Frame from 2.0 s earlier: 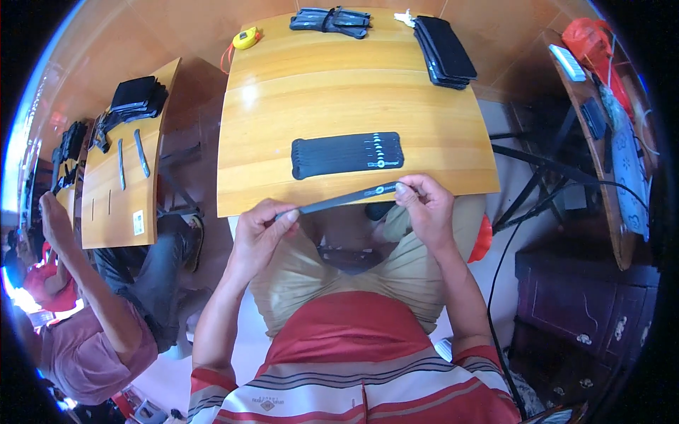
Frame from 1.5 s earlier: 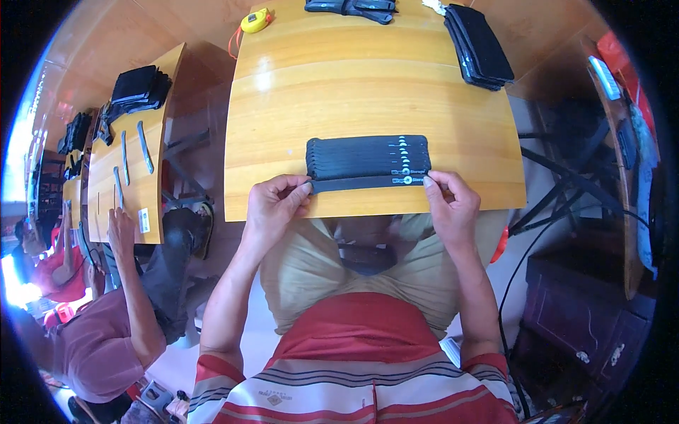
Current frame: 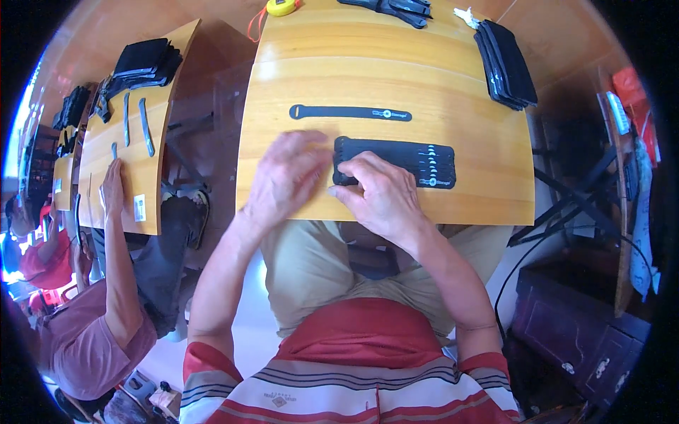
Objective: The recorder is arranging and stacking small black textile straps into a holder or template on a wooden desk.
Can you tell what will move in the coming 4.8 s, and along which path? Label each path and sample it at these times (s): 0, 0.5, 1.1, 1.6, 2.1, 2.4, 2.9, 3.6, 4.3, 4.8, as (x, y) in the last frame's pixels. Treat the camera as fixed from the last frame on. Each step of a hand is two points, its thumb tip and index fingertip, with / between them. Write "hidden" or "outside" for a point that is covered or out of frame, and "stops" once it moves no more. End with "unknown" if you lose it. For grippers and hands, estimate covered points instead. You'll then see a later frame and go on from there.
left hand: (316, 166)/(324, 150) (322, 180)/(335, 166) (322, 183)/(335, 169) (322, 185)/(336, 170) (321, 184)/(335, 171) (321, 184)/(336, 170) (324, 184)/(334, 171) (325, 183)/(335, 168) (324, 180)/(337, 163) (324, 182)/(338, 168)
right hand: (337, 188)/(346, 172) (342, 179)/(351, 171) (352, 170)/(350, 160) (353, 170)/(358, 166) (354, 173)/(350, 160) (352, 176)/(345, 164) (350, 174)/(346, 161) (351, 170)/(348, 157) (350, 169)/(351, 165) (348, 172)/(342, 155)

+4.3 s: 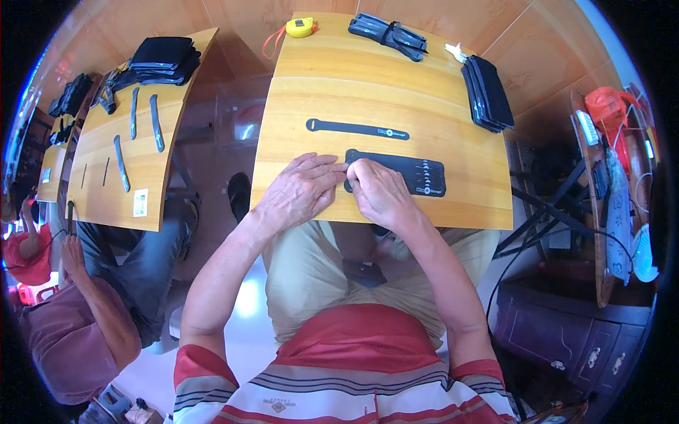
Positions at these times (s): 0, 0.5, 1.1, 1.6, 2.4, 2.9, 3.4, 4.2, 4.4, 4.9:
black hook-and-loop strap with logo: (415, 191) (415, 191) (415, 191) (415, 191) (415, 191) (415, 191) (415, 191) (415, 191) (413, 189) (480, 200)
right hand: (355, 179)/(356, 175) (353, 182)/(350, 166) (352, 179)/(348, 163) (352, 177)/(347, 165) (359, 187)/(350, 177) (358, 186)/(350, 182) (362, 197)/(362, 193) (347, 184)/(356, 185) (354, 184)/(360, 187) (510, 215)/(509, 219)

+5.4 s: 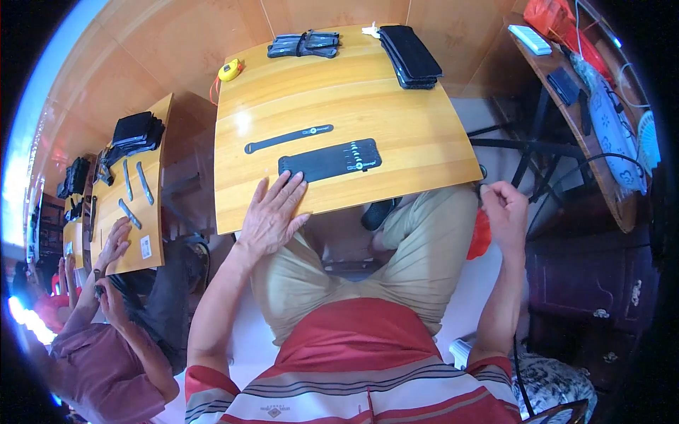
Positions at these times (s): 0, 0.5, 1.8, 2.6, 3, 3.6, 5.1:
black hook-and-loop strap with logo: (481, 191) (368, 241) (334, 180) (333, 178) stops
left hand: (305, 217)/(301, 184) (370, 253)/(369, 230) (287, 196)/(289, 197) (287, 194)/(289, 200) stops
right hand: (486, 187)/(484, 195) (356, 241)/(365, 231) (387, 174)/(381, 174) (390, 169)/(387, 164) stops

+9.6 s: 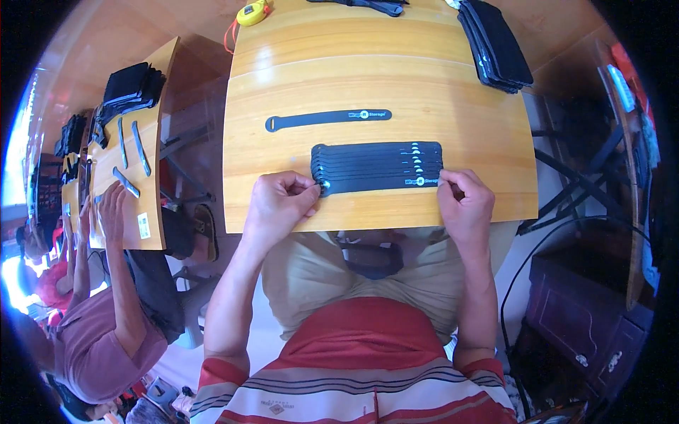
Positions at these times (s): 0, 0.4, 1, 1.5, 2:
black hook-and-loop strap with logo: (379, 183) (379, 183) (377, 180) (379, 178) (367, 176)
left hand: (316, 189)/(315, 192) (314, 188)/(310, 190) (313, 185)/(307, 186) (327, 197)/(313, 178) (360, 217)/(339, 169)
right hand: (444, 180)/(444, 174) (443, 180)/(442, 174) (441, 177)/(440, 170) (440, 174)/(439, 169) (381, 197)/(392, 171)

